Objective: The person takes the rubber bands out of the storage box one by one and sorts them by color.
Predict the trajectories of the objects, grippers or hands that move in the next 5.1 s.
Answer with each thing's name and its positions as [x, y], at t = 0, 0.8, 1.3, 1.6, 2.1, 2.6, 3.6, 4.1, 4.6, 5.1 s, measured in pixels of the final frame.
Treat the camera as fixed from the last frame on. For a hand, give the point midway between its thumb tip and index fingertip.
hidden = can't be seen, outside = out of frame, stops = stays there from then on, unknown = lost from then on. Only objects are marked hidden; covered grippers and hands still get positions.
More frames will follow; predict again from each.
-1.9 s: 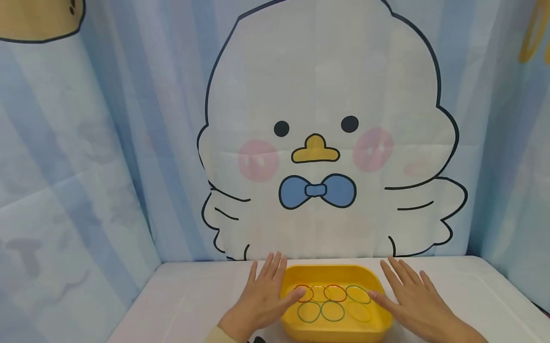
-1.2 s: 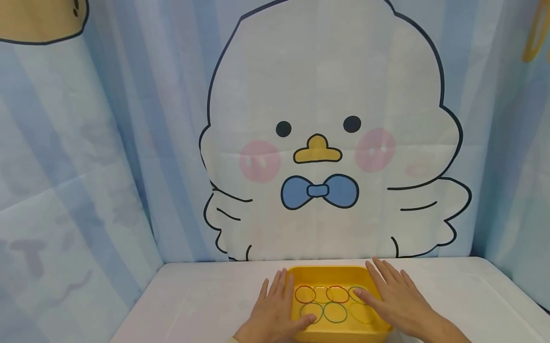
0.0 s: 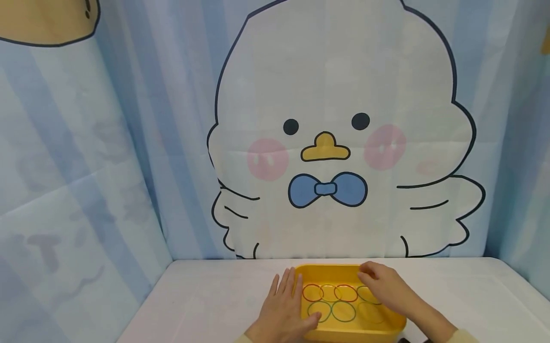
right hand: [357, 271] [354, 273] [348, 280] [344, 284] [343, 286] [340, 290] [343, 292] [340, 293] [341, 292] [340, 288]

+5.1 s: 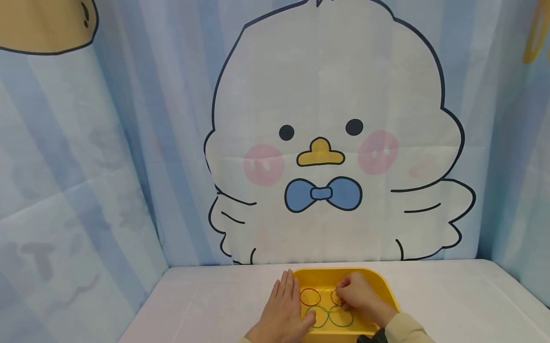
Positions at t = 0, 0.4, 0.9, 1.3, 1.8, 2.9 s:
yellow rubber band: [334, 298] [341, 297] [344, 296] [348, 294] [362, 295] [394, 314]
right hand: [337, 291] [341, 285] [343, 286] [349, 284] [360, 283] [389, 296]

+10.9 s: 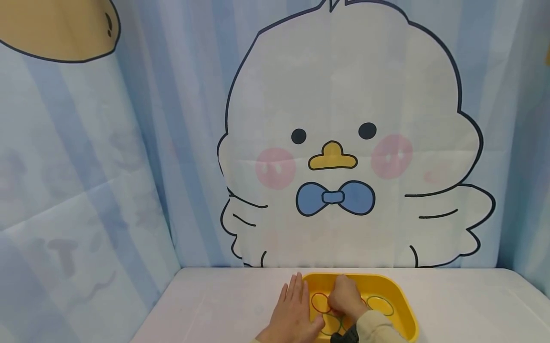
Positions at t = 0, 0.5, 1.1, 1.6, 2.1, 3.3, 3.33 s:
red rubber band: hidden [322, 305] [323, 302] [322, 297] [330, 293] [356, 312] [356, 313]

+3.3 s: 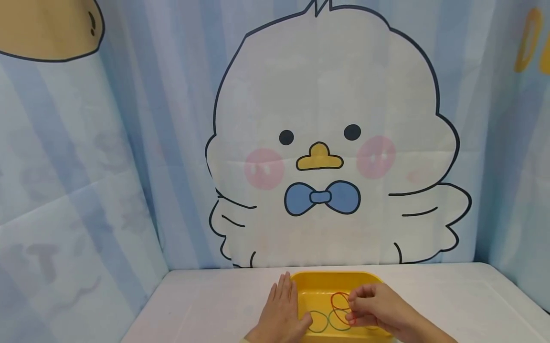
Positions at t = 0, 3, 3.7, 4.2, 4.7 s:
right hand: [348, 302] outside [355, 328] [344, 307] [343, 297]

